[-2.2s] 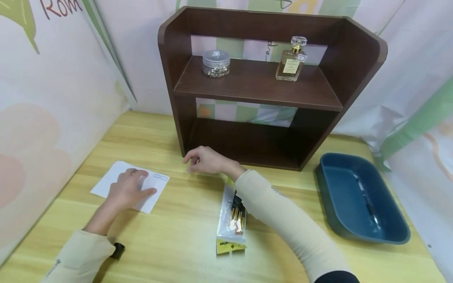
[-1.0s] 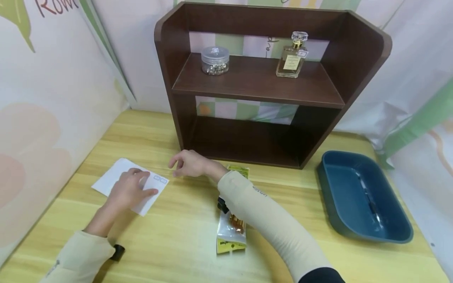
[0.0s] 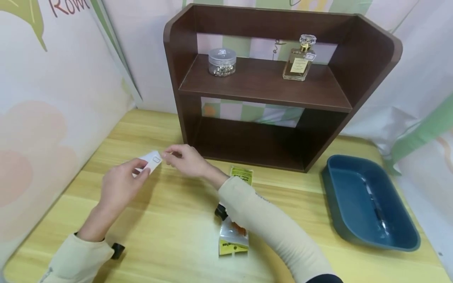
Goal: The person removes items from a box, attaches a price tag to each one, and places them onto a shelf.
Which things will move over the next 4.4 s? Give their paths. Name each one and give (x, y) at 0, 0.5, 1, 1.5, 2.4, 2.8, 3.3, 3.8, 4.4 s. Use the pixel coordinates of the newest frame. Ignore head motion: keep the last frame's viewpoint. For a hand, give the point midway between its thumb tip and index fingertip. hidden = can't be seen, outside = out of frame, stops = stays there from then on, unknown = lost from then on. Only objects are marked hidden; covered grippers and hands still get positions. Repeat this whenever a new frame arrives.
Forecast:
white sticker sheet: (145, 166) (153, 166) (156, 171) (158, 170) (158, 170) (158, 172) (156, 171) (137, 171) (137, 180)
small white price tag: (155, 158) (166, 162) (165, 161) (167, 161) (167, 161) (167, 162) (171, 165) (190, 170) (217, 175)
left hand: (158, 167) (168, 170) (169, 165) (170, 164) (168, 166) (170, 166) (165, 167) (157, 172) (158, 180)
right hand: (171, 157) (171, 155) (171, 153) (174, 153) (172, 161) (175, 161) (180, 165) (199, 170) (228, 176)

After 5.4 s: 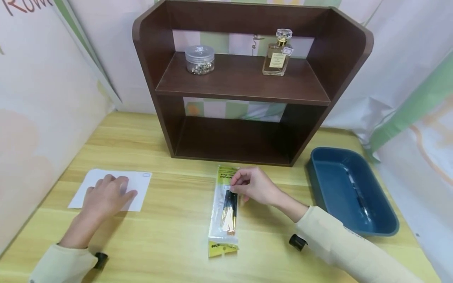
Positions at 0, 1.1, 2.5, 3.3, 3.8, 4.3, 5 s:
pack of paintbrushes: (225, 208) (225, 208) (227, 208) (227, 208) (226, 208) (222, 206) (217, 194)
left hand: (143, 186) (223, 192) (229, 188) (229, 187) (228, 186) (225, 184) (221, 173)
right hand: (240, 189) (245, 198) (301, 145) (384, 39) (372, 30) unknown

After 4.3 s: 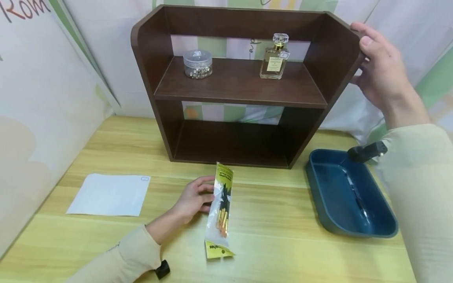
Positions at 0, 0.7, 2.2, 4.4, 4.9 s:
pack of paintbrushes: (221, 209) (216, 198) (211, 146) (207, 149) (207, 149)
small white price tag: (229, 197) hidden hidden (212, 142) (212, 142)
left hand: (224, 187) (220, 176) (217, 130) (235, 153) (269, 175)

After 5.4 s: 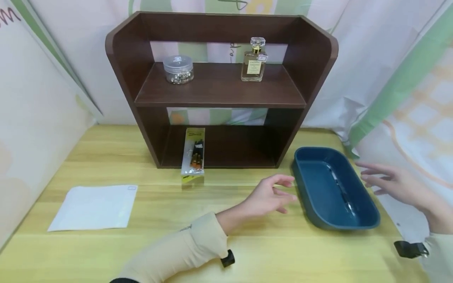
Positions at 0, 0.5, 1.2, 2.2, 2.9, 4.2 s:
black and clear pen: (341, 190) (341, 190) (341, 190) (350, 193) (350, 197) (325, 186)
left hand: (306, 188) (346, 186) (349, 177) (358, 186) (360, 194) (335, 176)

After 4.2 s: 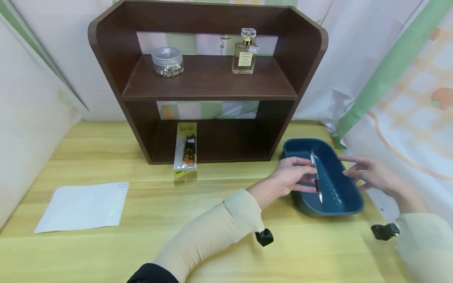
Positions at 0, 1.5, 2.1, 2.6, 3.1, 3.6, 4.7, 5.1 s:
white sticker sheet: (84, 207) (84, 207) (84, 207) (84, 207) (84, 207) (84, 207) (83, 203) (96, 199)
black and clear pen: (316, 177) (219, 201) (220, 203) stops
left hand: (325, 167) (232, 190) (232, 192) (231, 190) (226, 192) (177, 185) (120, 187) (119, 184)
right hand: (350, 165) (348, 162) (349, 162) (349, 162) (347, 161) (309, 145) (187, 161) (159, 164)

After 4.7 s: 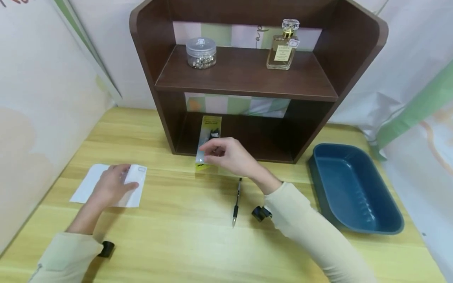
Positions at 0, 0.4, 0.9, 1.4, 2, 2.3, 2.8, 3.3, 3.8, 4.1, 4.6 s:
white sticker sheet: (110, 186) (122, 183) (136, 183) (139, 185) stops
left hand: (144, 174) (144, 171) (149, 169) (155, 170) (156, 173) (157, 172) (156, 173) stops
right hand: (211, 156) (183, 156) (162, 157) (156, 159) (153, 163) (154, 162) (155, 167) stops

